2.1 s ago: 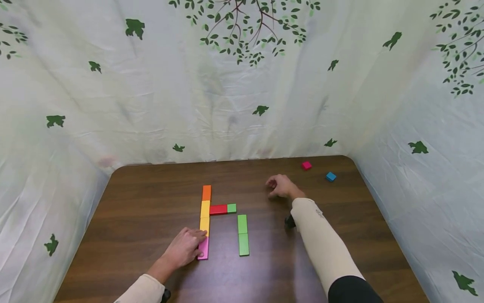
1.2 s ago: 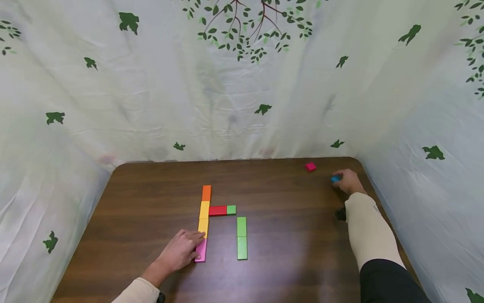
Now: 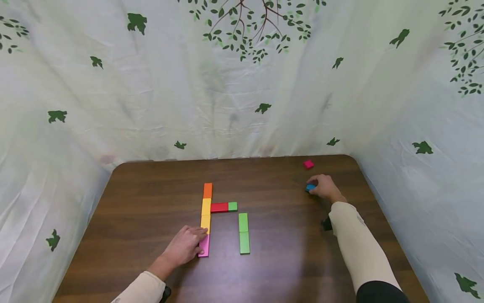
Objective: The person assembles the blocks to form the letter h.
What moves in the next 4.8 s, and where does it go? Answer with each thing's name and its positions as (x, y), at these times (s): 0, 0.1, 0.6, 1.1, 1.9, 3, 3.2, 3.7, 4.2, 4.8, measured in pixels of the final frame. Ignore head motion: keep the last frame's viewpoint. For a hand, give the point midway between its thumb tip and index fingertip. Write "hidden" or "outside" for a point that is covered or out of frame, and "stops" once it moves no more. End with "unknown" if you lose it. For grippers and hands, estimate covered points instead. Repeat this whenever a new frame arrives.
small blue square block: (310, 188) (306, 189) (292, 193) (282, 194) (261, 200) (244, 205) stops
right hand: (301, 187) (297, 188) (283, 193) (273, 194) (253, 200) (235, 206) (234, 207) (233, 207) (233, 207) (244, 200)

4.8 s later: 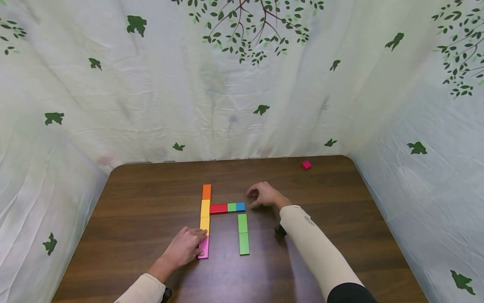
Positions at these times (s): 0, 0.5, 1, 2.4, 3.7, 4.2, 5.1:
small magenta square block: (306, 165) (306, 165) (305, 165) (303, 174) (286, 191) (278, 197) (261, 202)
right hand: (243, 201) (285, 178) (298, 169) (297, 175) (279, 190) (271, 197) (255, 202)

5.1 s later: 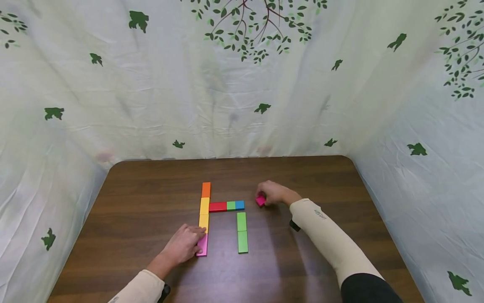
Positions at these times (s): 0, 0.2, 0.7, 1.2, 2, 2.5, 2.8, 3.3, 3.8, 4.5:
small magenta square block: (261, 201) (258, 202) (251, 203) stops
right hand: (255, 200) (252, 201) (246, 202) (244, 202) (243, 202) (243, 202) (243, 202) (242, 204) (235, 219) (231, 235)

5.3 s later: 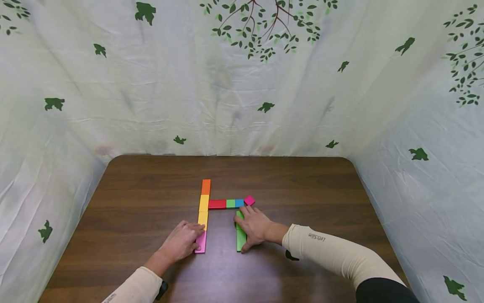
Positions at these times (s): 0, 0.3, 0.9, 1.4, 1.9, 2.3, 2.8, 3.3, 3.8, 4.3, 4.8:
green rectangular block: (240, 221) (240, 220) (244, 219) (248, 217) stops
green rectangular block: (241, 240) (241, 240) (246, 238) (249, 236) stops
right hand: (231, 236) (231, 236) (235, 234) (239, 232) (239, 231) (238, 231) (238, 231) (239, 230) (239, 230) stops

